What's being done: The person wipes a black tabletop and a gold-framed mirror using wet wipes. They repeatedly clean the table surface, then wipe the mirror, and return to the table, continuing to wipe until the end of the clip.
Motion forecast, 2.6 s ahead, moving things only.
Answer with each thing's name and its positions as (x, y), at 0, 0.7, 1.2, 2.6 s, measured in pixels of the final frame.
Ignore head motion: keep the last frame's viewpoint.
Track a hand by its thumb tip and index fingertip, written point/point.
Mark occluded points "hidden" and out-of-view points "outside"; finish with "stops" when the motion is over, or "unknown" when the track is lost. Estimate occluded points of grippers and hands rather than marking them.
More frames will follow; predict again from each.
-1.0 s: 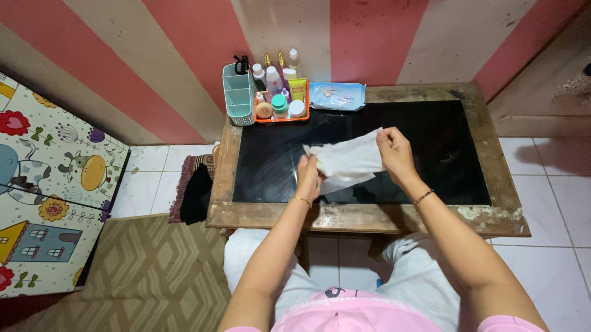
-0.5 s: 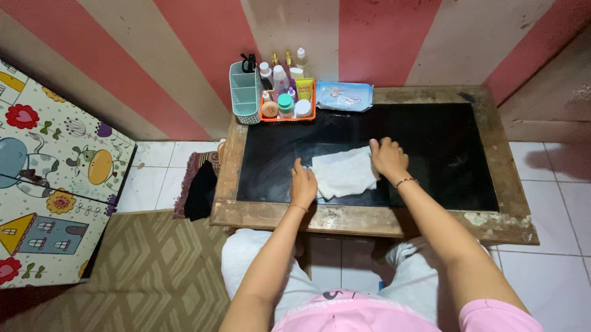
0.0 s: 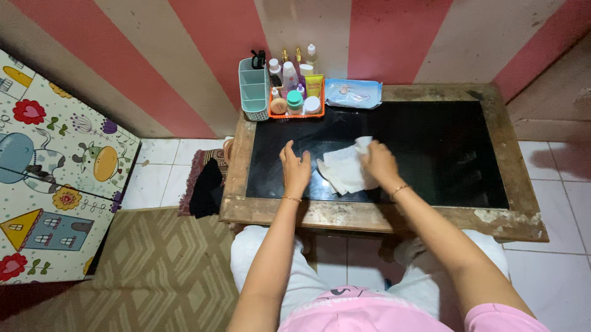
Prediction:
white wet wipe: (347, 169) (315, 193) (338, 139) (487, 184)
left hand: (307, 153)/(291, 142) (291, 148)/(276, 135) (282, 145)/(276, 135) (303, 154)/(298, 147)
right hand: (360, 155)/(370, 148) (290, 202)/(284, 186) (320, 139)/(324, 129) (479, 159)/(506, 159)

